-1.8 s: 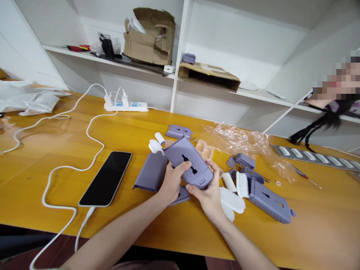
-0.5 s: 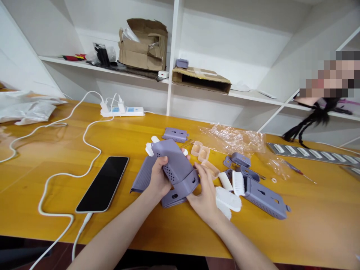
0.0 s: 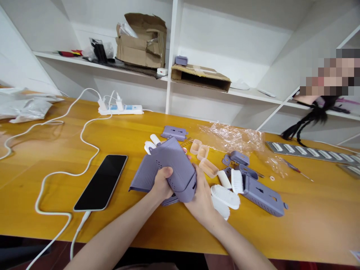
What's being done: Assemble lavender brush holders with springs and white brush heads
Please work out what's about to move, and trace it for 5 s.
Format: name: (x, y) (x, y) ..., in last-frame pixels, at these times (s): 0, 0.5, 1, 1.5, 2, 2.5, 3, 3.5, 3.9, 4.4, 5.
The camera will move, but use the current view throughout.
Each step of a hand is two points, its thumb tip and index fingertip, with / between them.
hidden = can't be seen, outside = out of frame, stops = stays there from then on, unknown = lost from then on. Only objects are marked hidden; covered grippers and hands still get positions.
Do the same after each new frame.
lavender brush holder body: (175, 168) (176, 169) (172, 164) (189, 158) (187, 161) (167, 153) (174, 149) (191, 162) (192, 164) (190, 164) (189, 164)
small white roller: hidden hidden hidden (180, 171) (180, 171) (185, 169) (189, 169) (216, 156) (214, 160) (207, 163) (205, 161)
left hand: (174, 167)/(184, 152) (180, 174)/(185, 155) (174, 166)/(180, 148) (176, 151)/(175, 140) (186, 163)/(187, 152) (178, 154)/(172, 146) (186, 165)/(176, 147) (191, 173)/(187, 148) (189, 170)/(189, 149) stops
right hand: (182, 188)/(192, 163) (184, 188)/(189, 165) (178, 196)/(188, 160) (198, 173)/(190, 165) (194, 177)/(191, 165) (188, 177)/(183, 173) (195, 174)/(191, 168) (219, 161)/(218, 149) (214, 164)/(210, 157) (208, 167)/(205, 160) (207, 167)/(204, 158)

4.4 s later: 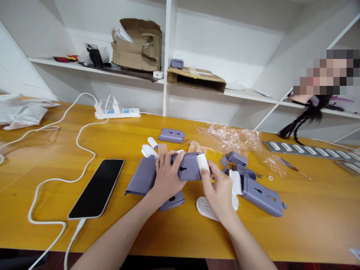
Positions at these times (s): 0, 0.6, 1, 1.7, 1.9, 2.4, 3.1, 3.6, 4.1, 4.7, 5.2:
lavender brush holder body: (186, 167) (186, 166) (185, 166) (186, 167) (186, 166) (186, 165) (185, 165) (184, 165) (179, 156) (169, 157) (174, 162)
small white roller: (203, 165) (201, 163) (200, 162) (200, 161) (200, 161) (202, 163) (200, 162) (199, 160) (185, 146) (166, 132) (170, 139)
left hand: (184, 173)/(184, 153) (184, 173)/(184, 152) (183, 173)/(183, 152) (185, 177)/(184, 153) (186, 176)/(185, 152) (184, 175)/(185, 151) (184, 178)/(186, 152) (185, 178)/(185, 151) (188, 173)/(178, 145) (168, 152)/(176, 151) (170, 154)/(178, 154)
right hand: (204, 169)/(201, 162) (203, 169)/(201, 160) (202, 166)/(197, 166) (202, 165)/(201, 169) (202, 164)/(202, 170) (202, 165)/(205, 174) (199, 165)/(205, 175) (200, 165)/(201, 175) (207, 158)/(196, 159) (206, 165)/(204, 161) (190, 186)/(185, 161)

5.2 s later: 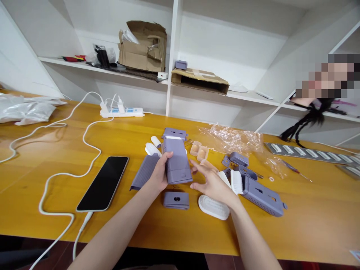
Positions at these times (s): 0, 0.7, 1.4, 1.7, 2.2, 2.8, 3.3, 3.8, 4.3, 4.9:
lavender brush holder body: (177, 160) (179, 161) (180, 157) (176, 151) (178, 155) (181, 162) (175, 152) (183, 157) stops
small white roller: (174, 138) (176, 139) (180, 134) (177, 130) (187, 133) (194, 141) (178, 129) (192, 137) (201, 151) (199, 150)
left hand: (174, 152)/(181, 153) (182, 159)/(177, 154) (185, 160)/(180, 151) (179, 156)/(171, 144) (177, 157)/(175, 144) (179, 159)/(179, 151) (169, 150)/(178, 146) (186, 169)/(180, 146) (181, 173)/(181, 148) (178, 172)/(176, 151)
right hand: (193, 184)/(188, 160) (190, 185)/(187, 160) (189, 182)/(190, 155) (204, 166)/(204, 152) (204, 170)/(201, 159) (203, 168)/(200, 159) (201, 171)/(201, 156) (203, 165)/(201, 158) (202, 167)/(201, 161) (203, 169)/(204, 155)

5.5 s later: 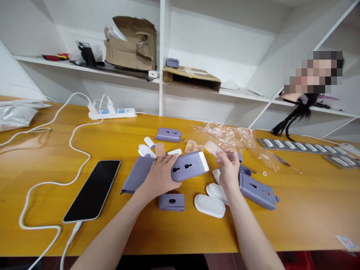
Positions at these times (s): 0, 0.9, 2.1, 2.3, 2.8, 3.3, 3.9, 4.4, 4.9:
lavender brush holder body: (186, 167) (178, 155) (173, 148) (177, 151) (181, 160) (188, 174) (189, 170) stops
small white roller: (204, 161) (194, 144) (178, 127) (189, 133) (198, 150) hidden hidden hidden hidden
white oval brush head: (210, 205) (210, 205) (199, 195) (196, 189) (207, 170) (192, 168) (191, 162) (190, 163) (190, 165)
translucent oblong plastic cap: (213, 149) (195, 170) (194, 170) (194, 170) (194, 170) hidden hidden hidden hidden
left hand: (177, 181)/(180, 156) (175, 169)/(169, 146) (176, 164)/(171, 149) (175, 166)/(171, 149) (176, 174)/(175, 150) (183, 185)/(184, 155) (182, 180)/(179, 154) (175, 164)/(175, 152) (177, 163)/(175, 153)
right hand: (218, 152)/(225, 151) (202, 175)/(199, 166) (204, 199)/(198, 194) (199, 196)/(193, 186) (207, 178)/(197, 159) (195, 176)/(187, 161) (197, 171)/(200, 146) (194, 179)/(195, 153) (195, 181)/(196, 153)

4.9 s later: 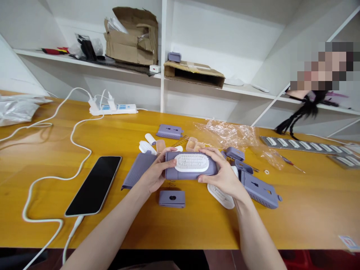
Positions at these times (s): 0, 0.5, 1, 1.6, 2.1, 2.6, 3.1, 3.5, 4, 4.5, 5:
lavender brush holder body: (190, 167) (188, 166) (189, 166) (188, 164) (190, 165) (188, 165) (185, 168) (185, 170) (185, 173) (184, 171) (184, 168)
white oval brush head: (191, 162) (188, 162) (190, 161) (188, 160) (191, 160) (188, 159) (187, 164) (188, 165) (188, 170) (188, 174) (186, 163)
left hand: (178, 160)/(176, 150) (173, 160)/(174, 150) (176, 157)/(174, 151) (172, 159)/(172, 151) (176, 161)/(174, 151) (174, 157)/(172, 151) (173, 153)/(172, 152) (174, 153)/(174, 154) (177, 156)/(177, 157) (179, 160)/(178, 157) (172, 152)/(171, 152)
right hand: (196, 179)/(198, 150) (204, 165)/(201, 149) (197, 179)/(197, 152) (205, 161)/(206, 149) (207, 164)/(208, 150) (200, 171)/(203, 148) (190, 173)/(191, 159) (191, 174)/(190, 160) (187, 176)/(185, 165) (188, 182)/(191, 169) (188, 174)/(188, 152)

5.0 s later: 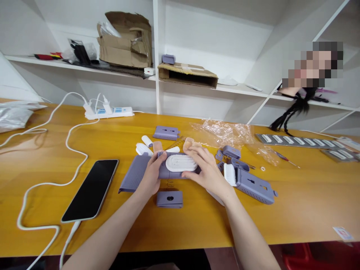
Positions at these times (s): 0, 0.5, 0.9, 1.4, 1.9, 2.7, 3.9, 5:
white oval brush head: (182, 163) (181, 165) (192, 158) (183, 164) (189, 156) (193, 153) (186, 158) (186, 171)
right hand: (184, 173)/(183, 152) (186, 174)/(186, 161) (194, 167)/(195, 155) (188, 172)/(185, 160) (193, 161)/(193, 162) (198, 158)/(195, 159) (190, 164)/(190, 162) (193, 178)/(183, 166)

